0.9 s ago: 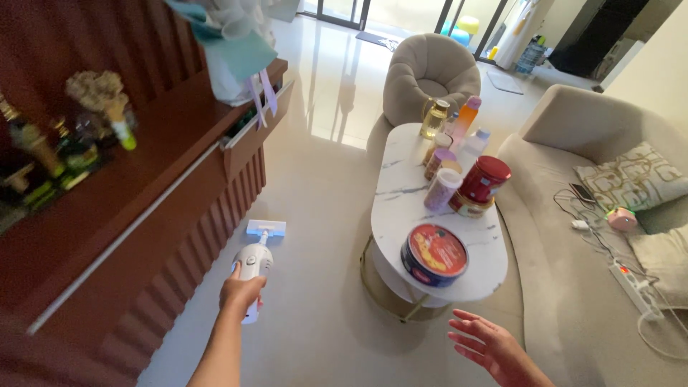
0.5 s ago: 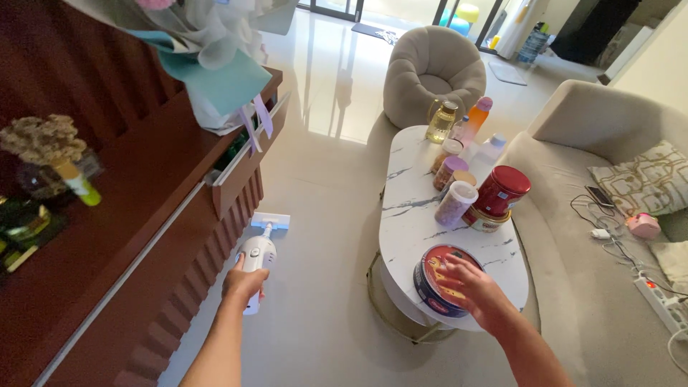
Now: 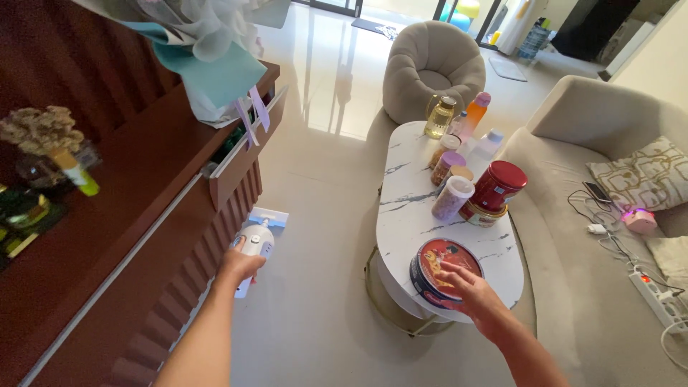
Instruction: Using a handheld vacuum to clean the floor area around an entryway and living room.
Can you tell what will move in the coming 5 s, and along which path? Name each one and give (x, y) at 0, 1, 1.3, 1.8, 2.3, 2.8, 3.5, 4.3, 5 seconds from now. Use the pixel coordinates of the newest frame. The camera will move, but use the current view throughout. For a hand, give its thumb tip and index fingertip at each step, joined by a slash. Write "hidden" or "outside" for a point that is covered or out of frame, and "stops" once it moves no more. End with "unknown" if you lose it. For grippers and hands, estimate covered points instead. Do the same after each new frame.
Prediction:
white handheld stick vacuum: (255, 241) outside outside outside outside outside outside outside outside
left hand: (257, 262)/(242, 235) outside outside outside outside outside outside outside outside
right hand: (444, 273)/(441, 265) outside outside outside outside outside outside unknown

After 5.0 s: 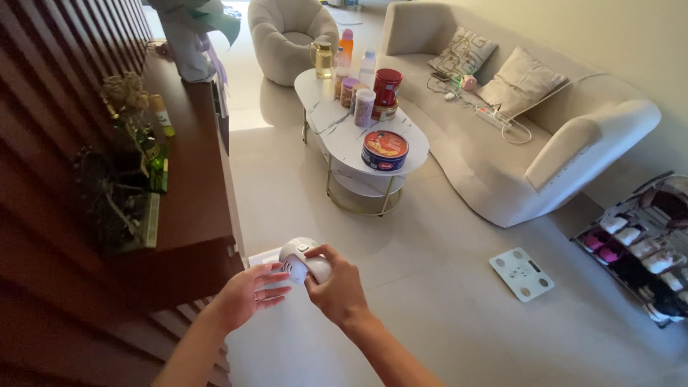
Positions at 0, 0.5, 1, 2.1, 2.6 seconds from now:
white handheld stick vacuum: (300, 259) (339, 167) (417, 256) (385, 252) (404, 275)
left hand: (267, 264)/(281, 265) (256, 140)/(267, 149) (295, 199)/(302, 205) (290, 265)/(299, 271) (315, 287)/(322, 291)
right hand: (308, 274)/(309, 254) (354, 175)/(360, 151) (432, 282)/(435, 261) (395, 272)/(409, 253) (427, 293)/(425, 267)

